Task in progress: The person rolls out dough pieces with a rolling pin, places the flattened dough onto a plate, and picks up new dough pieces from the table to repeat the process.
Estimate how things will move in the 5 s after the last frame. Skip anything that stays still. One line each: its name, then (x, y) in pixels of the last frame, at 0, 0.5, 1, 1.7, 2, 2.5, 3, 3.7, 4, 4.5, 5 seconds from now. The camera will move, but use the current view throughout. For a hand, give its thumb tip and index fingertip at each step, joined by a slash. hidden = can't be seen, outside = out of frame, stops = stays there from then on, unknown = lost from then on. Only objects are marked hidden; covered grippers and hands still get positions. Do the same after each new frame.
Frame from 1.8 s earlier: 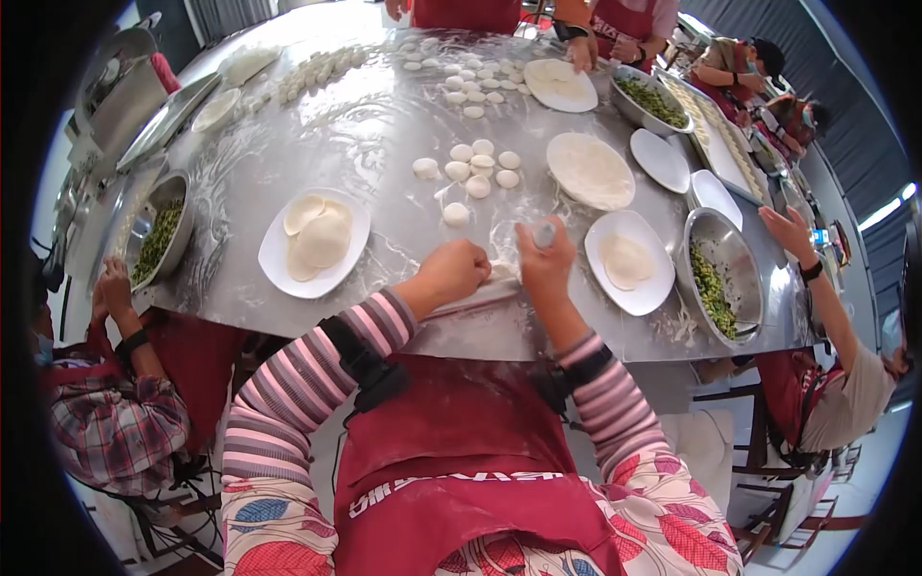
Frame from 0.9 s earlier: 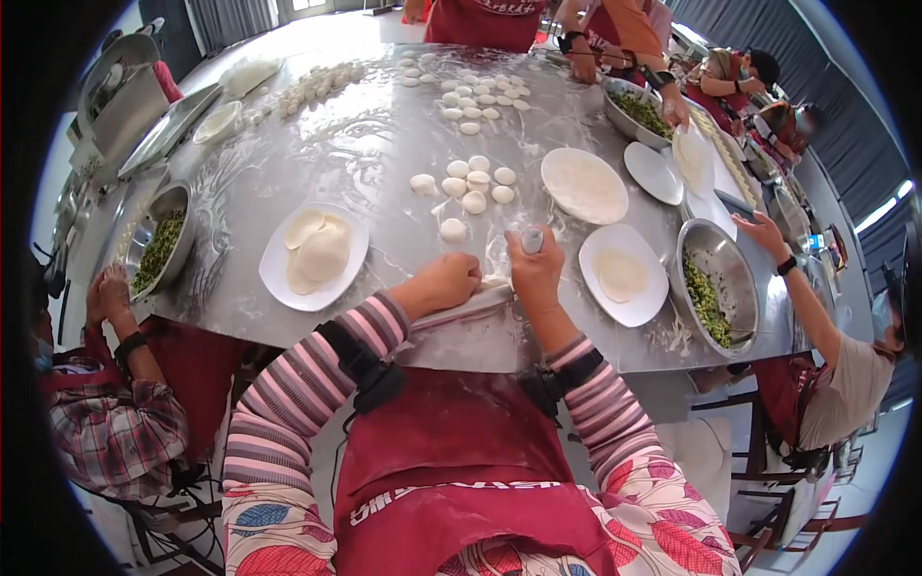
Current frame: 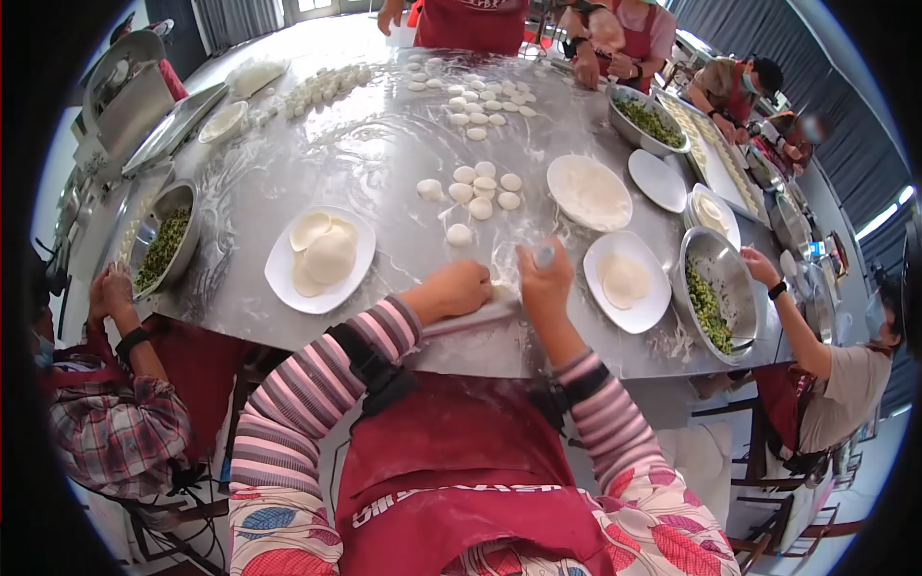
metal rolling pin with handle: (475, 318) (474, 325) (469, 349) (450, 356) (454, 347) (462, 353) (470, 349) (472, 342) (473, 316) (472, 334) (469, 343)
flattened dough wrapper: (500, 294) (493, 298) (479, 313) (358, 263) (327, 259) stops
white dough piece: (429, 189) (429, 189) (429, 189) (429, 189) (427, 187) (459, 285) (485, 314) (481, 314) (498, 293) (486, 306) (487, 312)
left hand: (479, 290)/(476, 285) (475, 290)/(474, 288) (472, 295)/(472, 292) (349, 239)/(345, 230) (417, 184)/(412, 179) (465, 277)/(463, 268) (474, 303)/(471, 298) (475, 303)/(471, 297) (481, 292)/(477, 289) (474, 300)/(470, 295) (473, 303)/(465, 300)
right hand: (521, 245)/(535, 245) (530, 272)/(547, 272) (533, 298)/(549, 302) (538, 312)/(552, 317) (535, 307)/(550, 311) (535, 313)/(550, 315) (534, 296)/(548, 299) (533, 288)/(547, 289) (518, 246)/(534, 244) (530, 276)/(546, 277) (534, 296)/(548, 297)

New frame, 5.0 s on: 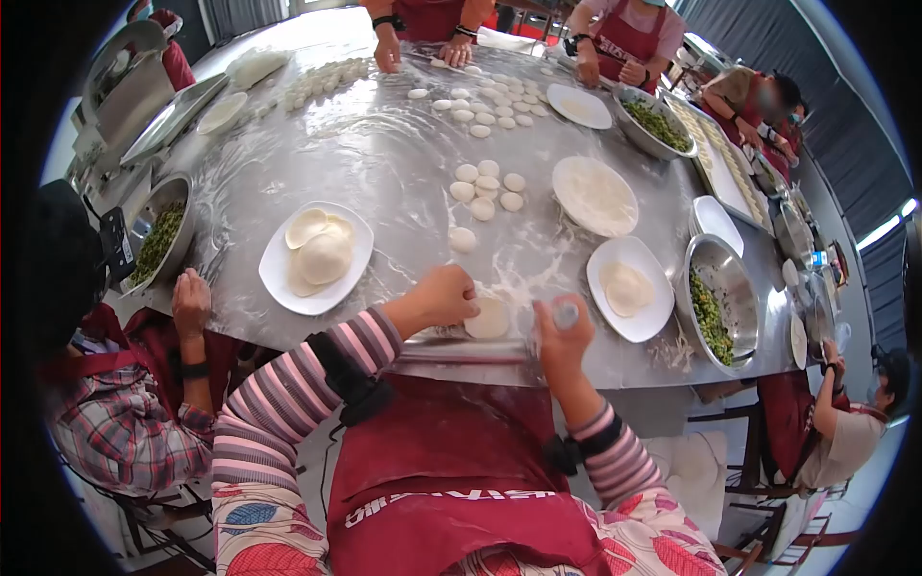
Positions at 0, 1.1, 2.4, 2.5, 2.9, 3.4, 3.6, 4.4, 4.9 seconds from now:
metal rolling pin with handle: (468, 351) (477, 317) (461, 359) (469, 364) (472, 318) (468, 352) (477, 317) (474, 325) (479, 319)
white dough piece: (487, 318) (497, 293) (323, 239) stops
white dough piece: (461, 239) (461, 239) (461, 239) (475, 253) (490, 297) (485, 321) (499, 294) (497, 301) (498, 292)
left hand: (472, 309)/(465, 305) (480, 290)/(477, 288) (457, 228)/(452, 227) (468, 240)/(462, 233) (484, 295)/(482, 286) (478, 304)/(476, 298) (488, 296)/(485, 292) (485, 297)/(478, 294) (484, 290)/(480, 282)
right hand: (535, 306)/(550, 307) (525, 251)/(542, 248) (540, 317)/(554, 324) (542, 323)/(554, 329) (521, 253)/(538, 257) (535, 300)/(551, 298) (524, 255)/(541, 252) (527, 259)/(545, 253) (521, 253)/(539, 250)

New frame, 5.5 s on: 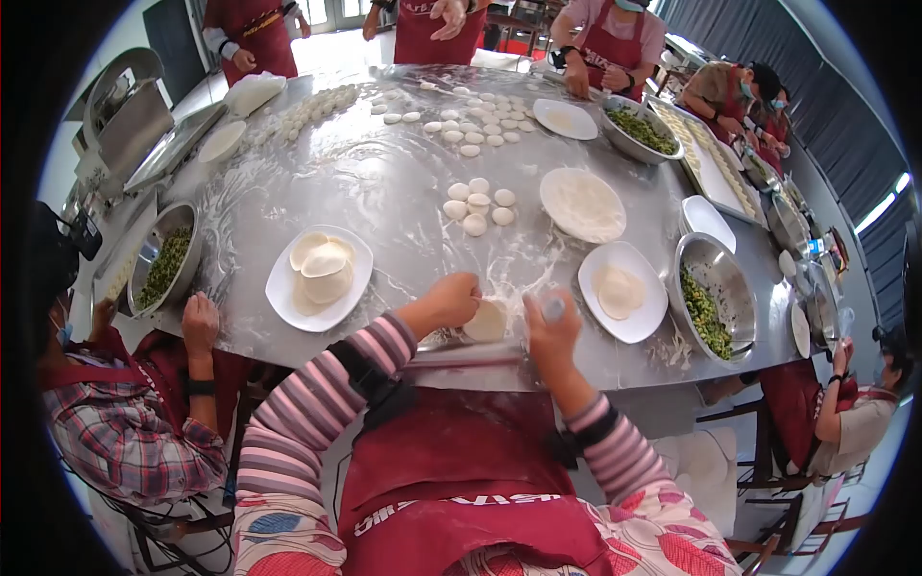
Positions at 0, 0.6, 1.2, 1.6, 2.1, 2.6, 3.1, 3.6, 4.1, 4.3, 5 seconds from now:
metal rolling pin with handle: (470, 356) (467, 347) (439, 367) (455, 361) (466, 363) (466, 353) (467, 367) (463, 357) (469, 341) (465, 358) (468, 335)
white dough piece: (486, 320) (481, 315) (333, 270) (321, 261) (321, 261) (321, 261) (321, 261) (321, 261) (321, 261) (321, 261) hidden
white dough piece: (474, 225) (474, 225) (474, 225) (477, 225) (484, 270) (490, 317) (482, 332) (491, 322) (492, 313) (481, 326) (495, 307)
left hand: (477, 304)/(473, 301) (477, 306)/(471, 306) (338, 272)/(333, 255) (464, 229)/(476, 215) (459, 265)/(454, 258) (473, 317)/(472, 310) (470, 325)/(467, 323) (469, 327)/(466, 326) (474, 321)/(471, 319) (468, 326)/(465, 323) (481, 312)/(479, 308)
right hand: (525, 295)/(541, 292) (524, 289)/(540, 290) (531, 317)/(544, 323) (530, 315)/(545, 319) (528, 317)/(544, 321) (526, 293)/(542, 298) (530, 316)/(546, 315) (527, 298)/(543, 297) (520, 277)/(537, 277) (527, 300)/(545, 301) (516, 270)/(533, 270)

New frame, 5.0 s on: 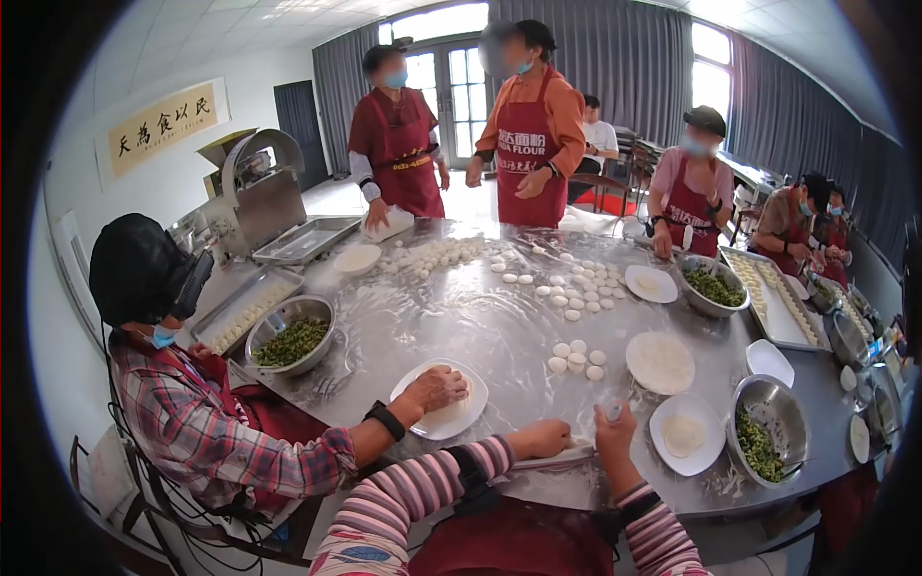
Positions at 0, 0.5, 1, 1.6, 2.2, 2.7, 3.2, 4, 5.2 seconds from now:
metal rolling pin with handle: (555, 458) (555, 462) (552, 471) (549, 474) (534, 478) (538, 474) (559, 475) (540, 478) (546, 479)
white dough piece: (578, 444) (578, 447) (571, 452) (562, 458) (509, 415) (458, 382) stops
white dough piece: (594, 373) (594, 373) (594, 373) (594, 373) (594, 373) (594, 373) (583, 398) (560, 443) (568, 456)
left hand: (567, 443)/(566, 441) (566, 445)/(564, 443) (561, 448)/(560, 446) (559, 449)/(558, 448) (511, 406)/(507, 402) (534, 427)/(540, 419) (594, 378)/(602, 373) (563, 441)/(560, 435) (558, 449)/(558, 445)
right hand: (598, 412)/(612, 412) (600, 414)/(612, 414) (606, 431)/(617, 432) (606, 438)/(618, 438) (606, 449)/(617, 454) (607, 441)/(618, 445) (609, 449)/(620, 451) (607, 446)/(616, 449) (607, 441)/(620, 442)

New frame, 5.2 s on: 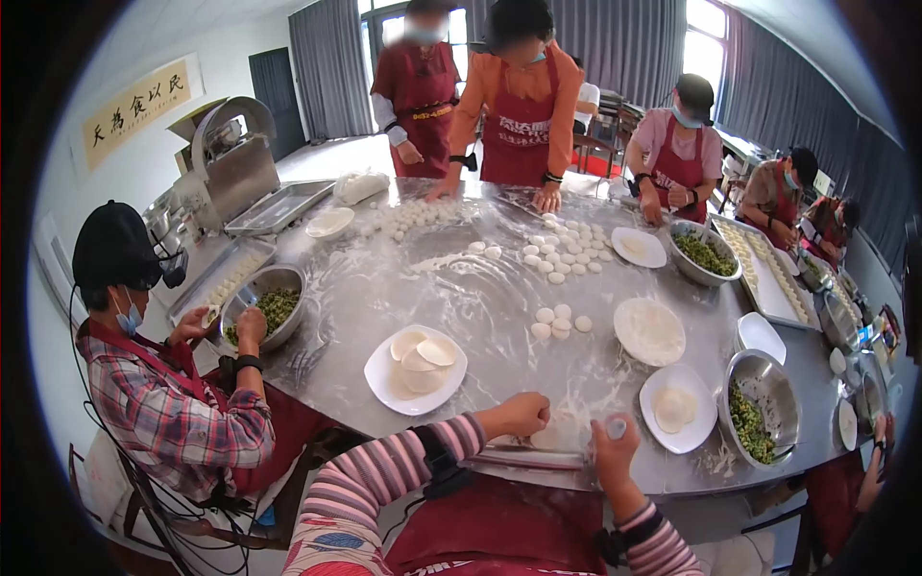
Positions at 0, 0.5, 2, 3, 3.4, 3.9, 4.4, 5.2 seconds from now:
metal rolling pin with handle: (530, 458) (530, 451) (536, 435) (530, 451) (538, 440) (534, 445) (508, 450) (532, 442)
white dough piece: (553, 431) (559, 427) (563, 416) (548, 428) (557, 420) (558, 421) (408, 354) (414, 354)
white dough piece: (560, 325) (560, 325) (560, 325) (560, 325) (560, 325) (560, 325) (560, 325) (556, 367)
left hand: (543, 423)/(542, 419) (543, 427)/(539, 423) (549, 412)/(548, 410) (545, 410)/(543, 407) (547, 408)/(543, 409) (544, 417)/(538, 410) (405, 340)/(404, 334) (588, 347)/(594, 326)
right hand: (596, 417)/(609, 418) (590, 408)/(601, 409) (586, 382)/(599, 382) (590, 412)/(602, 414) (589, 394)/(601, 393) (591, 394)/(599, 395) (593, 418)/(602, 422) (594, 415)/(604, 419)

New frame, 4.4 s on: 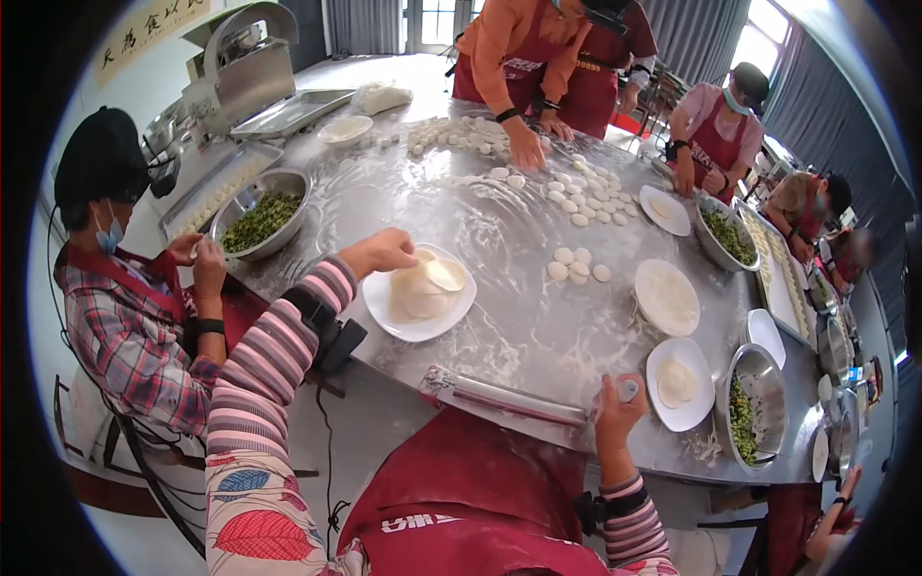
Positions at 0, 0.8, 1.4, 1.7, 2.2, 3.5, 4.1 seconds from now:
metal rolling pin with handle: (511, 399) (543, 396) (537, 414) (546, 399) (550, 384) (531, 406) (533, 413)
white dough piece: (579, 269) (571, 314) (563, 355) (556, 377) (569, 369) (551, 381) (566, 377)
white dough piece: (558, 271) (556, 273) (553, 304) (552, 322) stops
white dough piece: (563, 255) (575, 265) (550, 278) stops
white dough piece: (582, 255) (596, 267) (561, 296) stops
white dough piece: (601, 272) (609, 284) (580, 308) stops
left hand: (415, 261)/(414, 255) (606, 302)/(615, 281) (574, 356)/(574, 354) (551, 373)/(547, 368) (558, 366)/(554, 363) (546, 368)/(542, 366) (565, 370)/(559, 366)
right hand: (606, 379)/(614, 386) (609, 378)/(618, 383) (603, 390)/(614, 397) (609, 362)/(620, 369) (603, 339)/(613, 344) (606, 372)/(618, 375) (605, 401)/(616, 407)

